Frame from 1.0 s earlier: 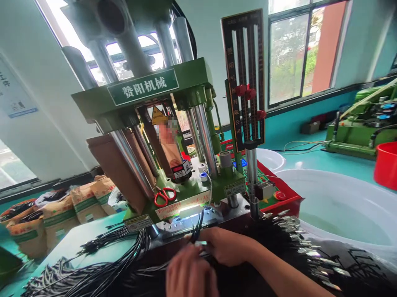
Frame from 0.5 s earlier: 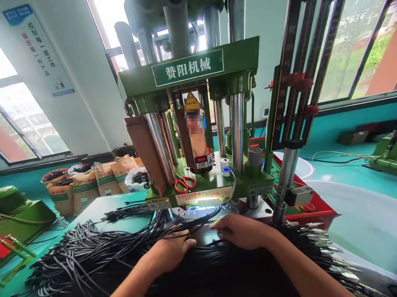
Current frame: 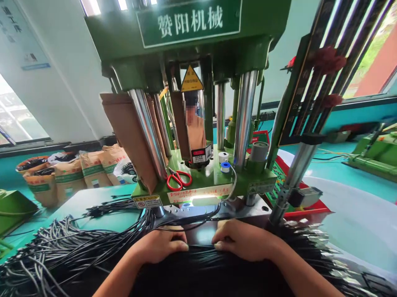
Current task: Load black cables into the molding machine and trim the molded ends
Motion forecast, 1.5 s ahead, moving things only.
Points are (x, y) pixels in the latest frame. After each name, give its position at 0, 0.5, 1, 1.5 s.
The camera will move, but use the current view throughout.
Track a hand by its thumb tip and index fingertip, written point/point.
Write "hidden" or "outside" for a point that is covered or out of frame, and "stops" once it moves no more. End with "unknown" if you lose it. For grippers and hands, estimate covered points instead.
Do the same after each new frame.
bunch of black cables with molded ends: (200, 247) (198, 242) (197, 238) (197, 238)
left hand: (186, 246)/(186, 248) (186, 236)/(185, 245) (185, 232)/(184, 246) (185, 232)/(185, 245)
right hand: (217, 247)/(218, 253) (210, 243)/(211, 245) (209, 237)/(212, 238) (209, 254)/(207, 240)

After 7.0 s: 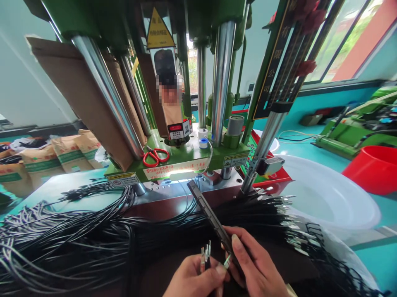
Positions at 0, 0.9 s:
left hand: (226, 265)/(224, 281) (230, 260)/(222, 266)
right hand: (232, 239)/(220, 233) (236, 247)/(225, 244)

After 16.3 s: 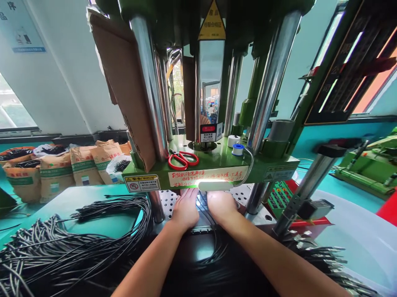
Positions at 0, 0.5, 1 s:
right hand: (210, 196)/(212, 199) (221, 193)/(222, 196) (213, 193)/(216, 193)

